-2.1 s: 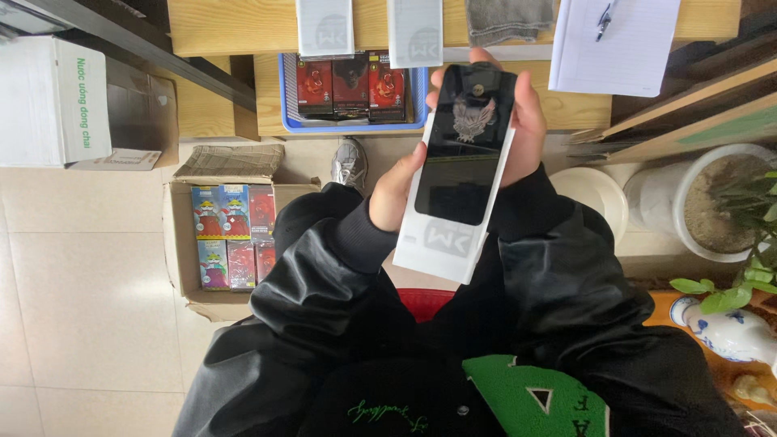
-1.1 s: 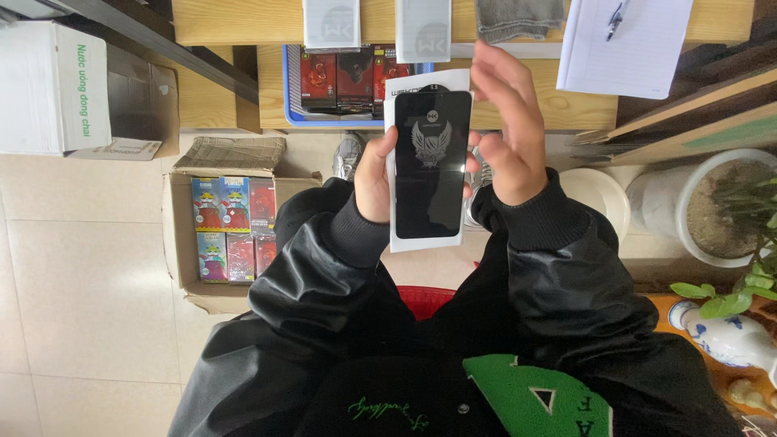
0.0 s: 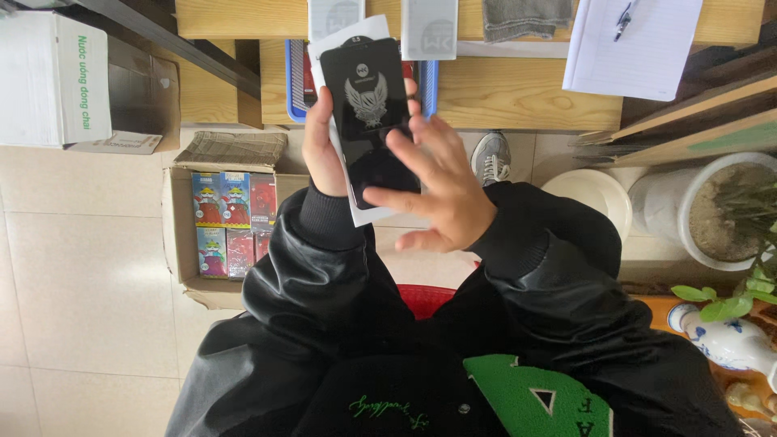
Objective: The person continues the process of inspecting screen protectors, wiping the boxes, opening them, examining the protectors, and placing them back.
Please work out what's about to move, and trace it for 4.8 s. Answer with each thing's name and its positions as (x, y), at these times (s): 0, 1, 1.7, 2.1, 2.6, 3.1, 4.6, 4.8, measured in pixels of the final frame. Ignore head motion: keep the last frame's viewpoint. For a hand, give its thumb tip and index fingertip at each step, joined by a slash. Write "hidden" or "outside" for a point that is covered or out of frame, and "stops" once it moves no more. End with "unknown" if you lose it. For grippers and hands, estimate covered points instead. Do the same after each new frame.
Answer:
black glass screen protector with eagle logo: (370, 121) (374, 122) (421, 159) (435, 170) (387, 128) (413, 144) (430, 148) (437, 162)
white paper protector sleeve: (365, 124) (368, 125) (417, 159) (432, 168) (382, 134) (411, 152) (423, 161) (427, 168)
left hand: (326, 94)/(397, 76) (328, 91)/(397, 77) (395, 124)/(442, 114) (416, 142)/(461, 136) (343, 95)/(421, 100) (384, 112)/(440, 96) (403, 121)/(447, 110) (420, 130)/(462, 112)
right hand: (402, 252)/(367, 201) (395, 251)/(360, 200) (445, 198)/(412, 139) (488, 167)/(460, 98) (402, 264)/(363, 215) (425, 216)/(388, 162) (435, 199)/(407, 135) (458, 184)/(431, 117)

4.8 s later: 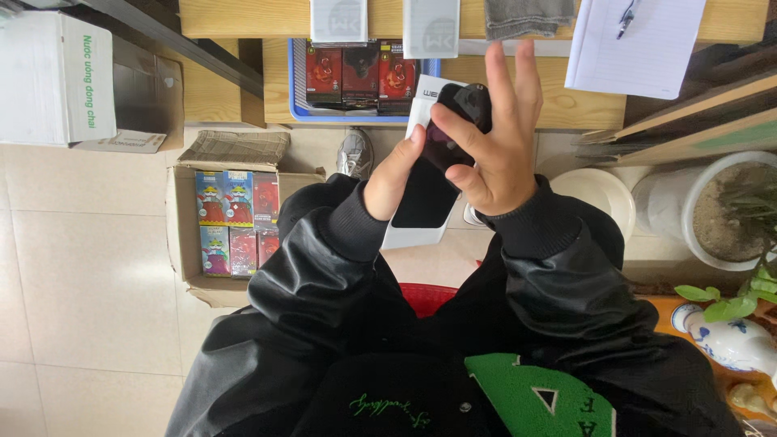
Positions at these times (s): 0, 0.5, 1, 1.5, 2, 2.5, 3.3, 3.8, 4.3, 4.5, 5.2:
black glass screen protector with eagle logo: (438, 160) (445, 165) (433, 156) (424, 146) (413, 139) (382, 131) (335, 104) (369, 115) (354, 114) (350, 113) (374, 116)
white paper protector sleeve: (429, 166) (433, 170) (424, 161) (418, 155) (400, 145) (372, 133) (337, 114) (359, 129) (352, 126) (351, 125) (361, 133)
left hand: (421, 128)/(464, 110) (437, 142)/(474, 125) (406, 135)/(462, 150) (390, 113)/(462, 127) (376, 110)/(406, 103) (339, 106)/(409, 81) (276, 84)/(350, 47) (316, 84)/(386, 75) (298, 83)/(368, 70) (292, 86)/(371, 70) (327, 88)/(387, 85)
right hand: (459, 182)/(433, 115) (469, 177)/(457, 101) (484, 160)/(468, 84) (481, 145)/(473, 70) (472, 160)/(450, 87) (459, 178)/(419, 123) (462, 187)/(411, 146) (413, 251)/(379, 198) (430, 228)/(398, 176) (441, 223)/(416, 162) (419, 253)/(381, 200)

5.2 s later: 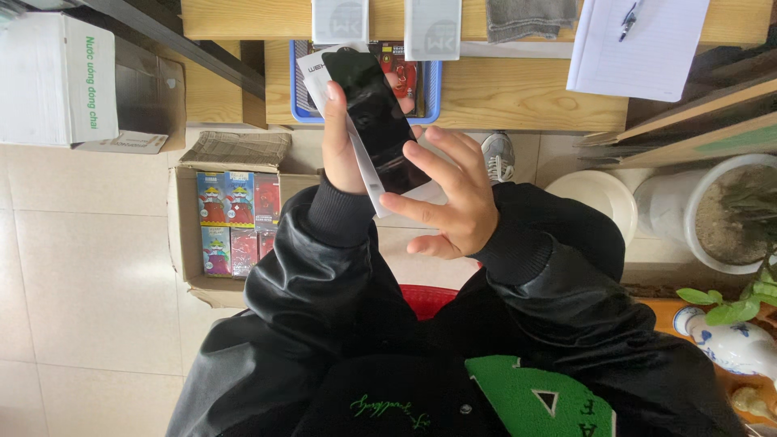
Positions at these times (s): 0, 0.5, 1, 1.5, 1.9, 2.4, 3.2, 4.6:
black glass screen protector with eagle logo: (375, 119) (422, 147) (450, 156) (450, 148) (490, 146) (489, 155) (485, 153) (478, 150)
white paper protector sleeve: (362, 136) (396, 137) (432, 151) (431, 148) (408, 132) stops
left hand: (328, 91)/(389, 88) (410, 130)/(426, 98) (468, 199)/(443, 84) (474, 196)/(441, 84) (439, 137)/(414, 76) (437, 140)/(423, 98) (438, 136)/(426, 98) (435, 125)/(421, 80)
right hand: (420, 257)/(382, 204) (452, 215)/(410, 164) (493, 175)/(456, 122) (471, 133)/(477, 69) (550, 99)/(491, 57) (552, 118)/(482, 79) (545, 108)/(478, 77) (537, 107)/(475, 74)

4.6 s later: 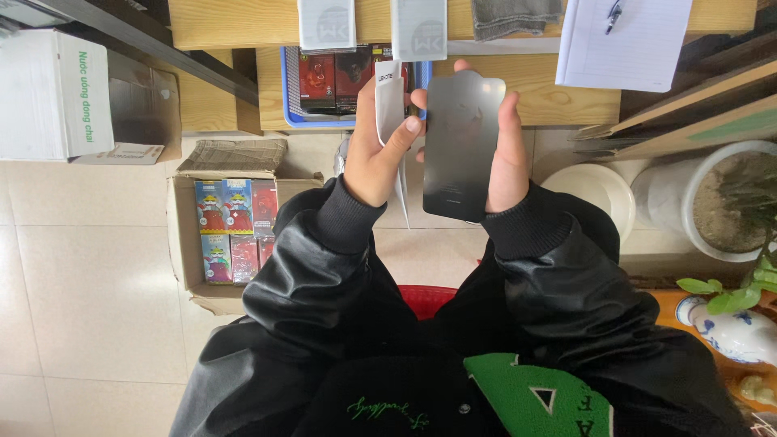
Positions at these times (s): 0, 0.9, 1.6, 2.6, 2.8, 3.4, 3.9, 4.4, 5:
black glass screen protector with eagle logo: (461, 147) (458, 145) (422, 135) (404, 150) stops
white paper protector sleeve: (392, 131) (390, 129) (405, 149) (389, 168) stops
left hand: (417, 124)/(402, 79) (414, 122)/(386, 76) (418, 139)/(431, 98) (362, 157)/(417, 126) (361, 158)/(416, 130) (366, 162)/(417, 135) (362, 153)/(413, 122) (356, 136)/(416, 116) (357, 141)/(421, 128)
right hand: (516, 101)/(456, 71) (505, 105)/(458, 74) (473, 120)/(474, 62) (454, 145)/(423, 134) (455, 147)/(423, 136) (454, 148)/(422, 141) (452, 144)/(422, 133) (451, 144)/(418, 129) (451, 151)/(420, 127)

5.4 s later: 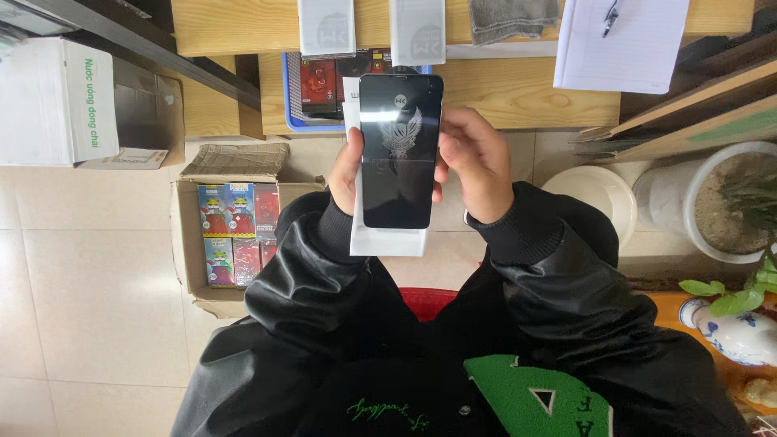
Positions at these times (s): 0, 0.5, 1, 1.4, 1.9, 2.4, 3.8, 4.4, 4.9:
black glass screen protector with eagle logo: (399, 151) (377, 124) (407, 148) (414, 153) (382, 131) (418, 135) (448, 141) (492, 136) (492, 130)
white paper protector sleeve: (387, 168) (368, 148) (393, 165) (397, 169) (376, 151) (396, 167) (425, 149) (430, 145) (424, 172)
left hand: (354, 134)/(428, 134) (331, 106)/(413, 95) (380, 121)/(434, 100) (386, 127)/(442, 141) (348, 102)/(409, 108) (387, 127)/(432, 113) (434, 160)/(450, 119) (429, 149)/(438, 137) (424, 157)/(436, 131)
right hand: (445, 147)/(426, 129) (394, 243)/(362, 199) (424, 202)/(385, 145) (464, 161)/(445, 89) (394, 249)/(353, 209) (416, 212)/(377, 159) (459, 120)/(472, 63) (534, 100)/(506, 48) (537, 98)/(514, 46)

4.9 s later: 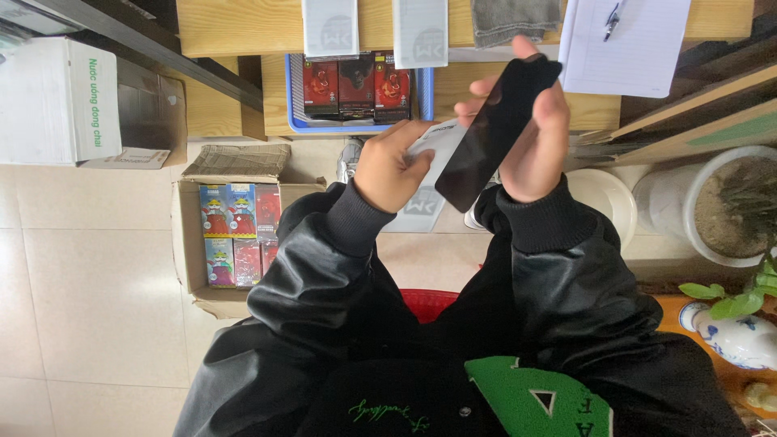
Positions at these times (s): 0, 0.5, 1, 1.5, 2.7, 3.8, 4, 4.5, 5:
black glass screen protector with eagle logo: (497, 132) (531, 97) (518, 97) (513, 96) hidden hidden hidden hidden hidden
white paper protector sleeve: (427, 174) (430, 167) (423, 157) (414, 146) (420, 167) (428, 162) (422, 152) (388, 149) (397, 115)
left hand: (428, 159)/(440, 133) (433, 143)/(435, 136) (429, 142)/(430, 138) (424, 144)/(426, 135) (425, 133)/(423, 136) (437, 144)/(434, 124) (430, 132)/(417, 125) (322, 80)/(347, 89) (381, 90)/(386, 106)
right hand: (542, 100)/(519, 49) (609, 76)/(580, 39) (586, 79)/(570, 43) (566, 78)/(576, 45) (423, 153)/(426, 112) (441, 137)/(451, 91) (426, 146)/(429, 138) (400, 198)/(404, 210) (399, 192)/(416, 217)

